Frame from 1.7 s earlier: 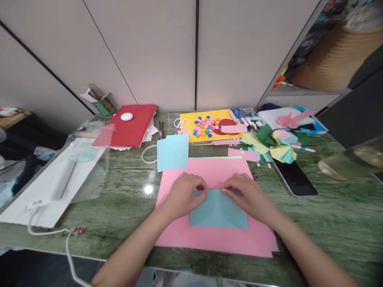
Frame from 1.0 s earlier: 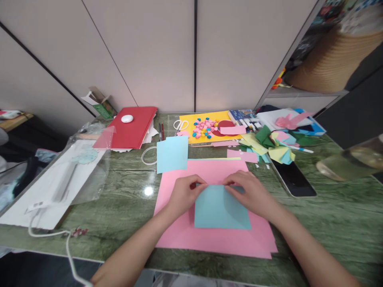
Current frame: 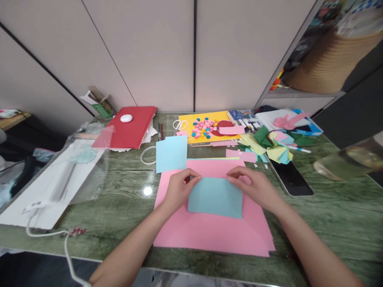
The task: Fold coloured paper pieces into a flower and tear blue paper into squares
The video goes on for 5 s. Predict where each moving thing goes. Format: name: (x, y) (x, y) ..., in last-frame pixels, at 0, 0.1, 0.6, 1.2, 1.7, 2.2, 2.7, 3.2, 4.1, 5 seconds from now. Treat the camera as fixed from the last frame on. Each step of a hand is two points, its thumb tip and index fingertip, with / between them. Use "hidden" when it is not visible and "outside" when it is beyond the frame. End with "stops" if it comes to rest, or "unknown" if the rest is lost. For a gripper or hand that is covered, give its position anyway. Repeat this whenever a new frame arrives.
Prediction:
light blue paper sheet: (215, 197) (217, 199) (212, 221) (228, 184) (222, 198) (233, 239) (235, 232) (217, 231) (218, 224) (216, 206)
left hand: (199, 177)/(200, 181) (201, 180)/(203, 183) (211, 198)/(214, 199) (192, 172)/(195, 173) (201, 181)/(191, 184) (209, 204)/(198, 202) (213, 197)/(212, 196) (211, 193)/(214, 191) (212, 196)/(216, 195) (205, 184)/(206, 186)
right hand: (232, 178)/(230, 178) (228, 182)/(227, 184) (215, 198)/(214, 200) (242, 175)/(245, 180) (239, 174)/(233, 183) (228, 177)/(225, 164) (215, 196)/(202, 185) (215, 199)/(204, 186) (222, 197)/(219, 202) (228, 184)/(225, 184)

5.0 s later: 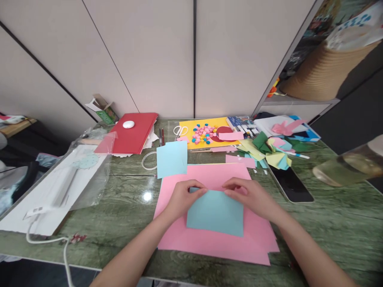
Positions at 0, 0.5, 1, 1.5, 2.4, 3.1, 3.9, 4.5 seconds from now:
light blue paper sheet: (215, 212) (228, 221) (227, 213) (231, 219) (229, 247) (219, 241) (218, 242) (216, 227)
left hand: (205, 190)/(206, 191) (200, 200)/(203, 202) (206, 190)/(206, 184) (207, 196)/(200, 189) (214, 213)/(213, 201) (209, 205)/(211, 205) (211, 203)/(214, 208) (203, 193)/(201, 198)
right hand: (228, 190)/(225, 190) (230, 196)/(232, 203) (233, 191)/(235, 198) (243, 185)/(235, 201) (216, 201)/(206, 194) (216, 202)/(215, 205) (217, 204)/(216, 208) (223, 192)/(223, 195)

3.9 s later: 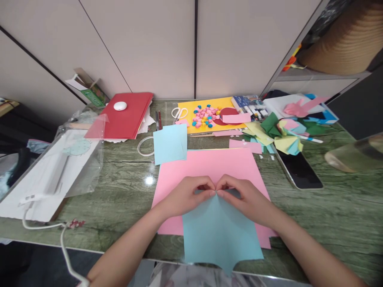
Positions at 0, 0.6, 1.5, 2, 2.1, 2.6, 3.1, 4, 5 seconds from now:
light blue paper sheet: (220, 232) (218, 216) (216, 211) (215, 199) (214, 197) (211, 192) (214, 178) (215, 165) (213, 158)
left hand: (214, 192)/(217, 197) (204, 181)/(202, 185) (201, 177)/(198, 183) (194, 174)/(193, 170) (194, 172)/(191, 169) (189, 164)/(185, 160) (186, 160)/(186, 157) (183, 157)/(184, 148) (189, 162)/(184, 142)
right hand: (220, 192)/(218, 197) (227, 179)/(226, 182) (227, 175)/(228, 180) (236, 171)/(238, 174) (237, 169)/(237, 174) (240, 167)/(240, 171) (248, 158)/(251, 159) (254, 151)/(256, 154) (248, 154)/(250, 157)

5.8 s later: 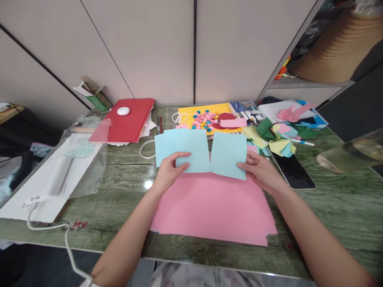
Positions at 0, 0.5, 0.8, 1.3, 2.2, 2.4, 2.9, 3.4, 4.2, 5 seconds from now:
light blue paper sheet: (212, 155) (229, 151) (235, 144) (228, 140) (218, 133) (218, 133) (218, 127) (243, 141) (207, 167) (214, 181)
light blue paper piece: hidden (189, 145) (184, 142) (184, 144) (174, 136) stops
small pink paper strip: (248, 150) (248, 150) (248, 150) (248, 150) (248, 150) (248, 150) (251, 151) (261, 153) (263, 133) (260, 135)
left hand: (188, 164)/(190, 155) (190, 164)/(188, 150) (186, 161)/(183, 146) (182, 157)/(178, 142) unknown

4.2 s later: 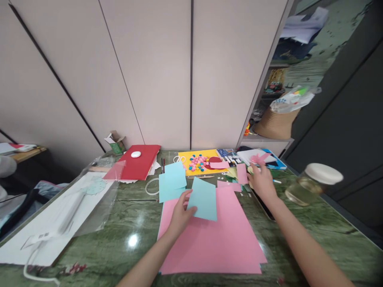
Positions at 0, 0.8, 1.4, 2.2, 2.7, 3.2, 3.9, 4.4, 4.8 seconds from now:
light blue paper sheet: (203, 199) (209, 214) (206, 210) (215, 207) (213, 208) (210, 205) (212, 210) (212, 212) (209, 210)
left hand: (195, 207)/(192, 192) (203, 228)/(204, 211) (203, 231)/(203, 210) (198, 227)/(201, 229) (199, 228)/(202, 229) (186, 208)/(191, 200) (199, 226)/(204, 214) (204, 236)/(203, 213) (207, 239)/(204, 215)
right hand: (247, 173)/(247, 164) (226, 222)/(223, 223) (217, 216)/(216, 217) (219, 230)/(211, 230) (216, 230)/(210, 230) (230, 214)/(226, 214) (218, 232)/(214, 236) (229, 222)/(227, 223) (219, 213)/(221, 216)

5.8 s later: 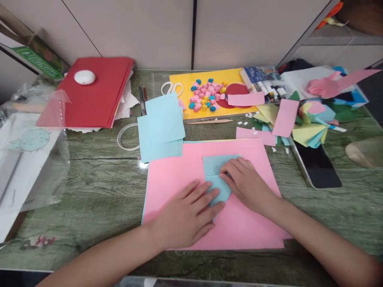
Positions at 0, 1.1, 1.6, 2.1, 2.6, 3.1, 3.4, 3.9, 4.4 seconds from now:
left hand: (212, 226)/(224, 206) (208, 213)/(221, 203) (214, 208)/(219, 193) (215, 216)/(220, 196) (215, 218)/(220, 197) stops

